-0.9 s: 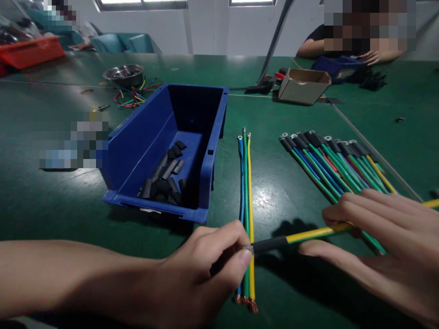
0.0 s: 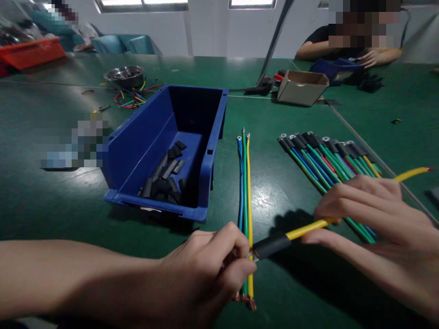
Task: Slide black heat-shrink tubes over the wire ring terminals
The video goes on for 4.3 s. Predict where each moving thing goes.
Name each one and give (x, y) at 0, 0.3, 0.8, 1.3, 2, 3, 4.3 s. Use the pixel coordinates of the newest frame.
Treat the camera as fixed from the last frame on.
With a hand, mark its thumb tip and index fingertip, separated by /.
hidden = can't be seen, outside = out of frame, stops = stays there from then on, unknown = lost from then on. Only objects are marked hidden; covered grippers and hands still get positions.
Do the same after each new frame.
yellow-green wire with ring terminal: (329, 220) (321, 221) (302, 234) (343, 235) (353, 169) (348, 170) (347, 172)
black heat-shrink tube: (272, 246) (270, 247) (261, 261) (284, 252) (302, 147) (313, 131) (313, 139)
left hand: (244, 269)/(246, 275) (243, 266)/(246, 271) (240, 281)/(239, 293) (273, 293)/(266, 268) (262, 322)/(266, 240) outside/(266, 242) outside/(266, 246)
right hand: (301, 239)/(320, 225) (302, 238)/(312, 223) (288, 243)/(294, 238) (323, 237)/(329, 221) (355, 185)/(344, 162) (344, 187)/(330, 165) (326, 193)/(314, 168)

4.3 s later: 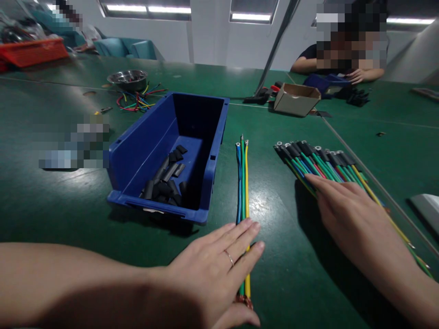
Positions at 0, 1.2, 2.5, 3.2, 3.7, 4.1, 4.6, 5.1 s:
left hand: outside/(262, 249) outside/(262, 249) outside/(262, 249) (263, 327)/(265, 248) outside/(263, 245) outside/(260, 242) outside/(257, 240) (251, 316)/(259, 244)
right hand: (318, 199)/(307, 175) (317, 197)/(307, 178) (313, 196)/(305, 180) (312, 197)/(306, 179) (285, 212)/(283, 184) (262, 291)/(253, 206) (256, 322)/(246, 213) (254, 317)/(245, 213)

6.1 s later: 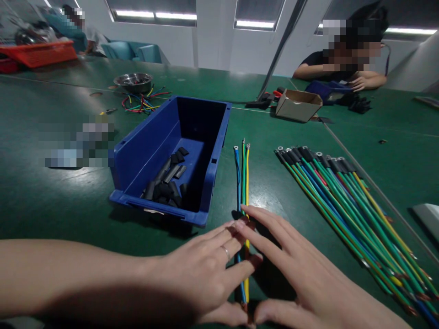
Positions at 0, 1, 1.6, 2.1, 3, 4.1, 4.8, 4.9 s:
blue wire with ring terminal: (239, 213) (238, 214) (240, 216) (242, 216) (274, 207) hidden (279, 234) (282, 237)
left hand: (256, 328)/(259, 257) outside/(270, 262) outside/(262, 273) outside/(253, 279) (253, 327)/(261, 310) outside/(275, 309) (248, 263)/(261, 248) (247, 258)/(258, 250)
right hand: outside/(241, 228) (247, 317)/(238, 224) (249, 316)/(240, 218) (251, 320)/(238, 224) (270, 259)/(254, 218) unknown

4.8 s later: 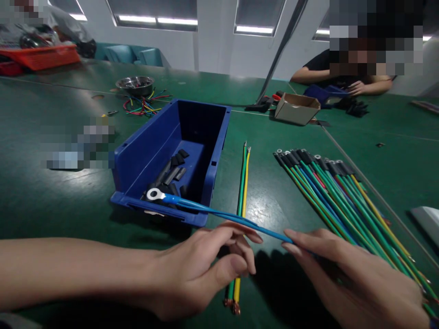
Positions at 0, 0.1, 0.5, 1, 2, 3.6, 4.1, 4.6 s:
blue wire with ring terminal: (278, 236) (280, 239) (273, 269) (259, 263) (271, 263) (284, 279) (291, 294) (312, 259)
left hand: (247, 265)/(260, 250) (246, 259)/(257, 252) (252, 249)/(248, 273) (257, 255)/(246, 287) (253, 258)/(243, 299) (258, 285)/(240, 309) (247, 286)/(229, 314) (259, 324)/(234, 315)
right hand: (294, 247)/(288, 238) (293, 247)/(289, 243) (285, 264)/(289, 282) (283, 273)/(261, 256) (287, 267)/(268, 258) unknown

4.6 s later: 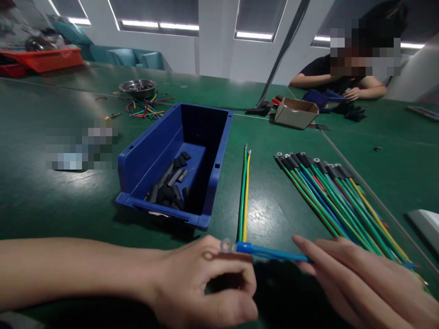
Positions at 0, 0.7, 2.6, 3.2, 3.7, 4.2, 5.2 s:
blue wire with ring terminal: (312, 260) (324, 242) (324, 239) (340, 252) (345, 248) (337, 250) (343, 257)
right hand: (317, 264)/(291, 243) (305, 239)/(296, 227) (309, 238)/(294, 224) (305, 242)/(309, 233) (315, 236)/(311, 223) (297, 237)/(292, 221) (286, 244)/(315, 255)

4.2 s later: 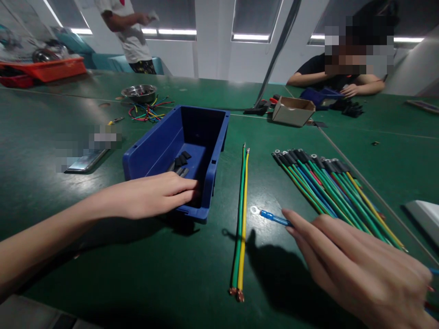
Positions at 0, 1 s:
blue wire with ring terminal: (329, 237) (335, 243)
right hand: (294, 228)/(287, 211) (283, 234)/(310, 243)

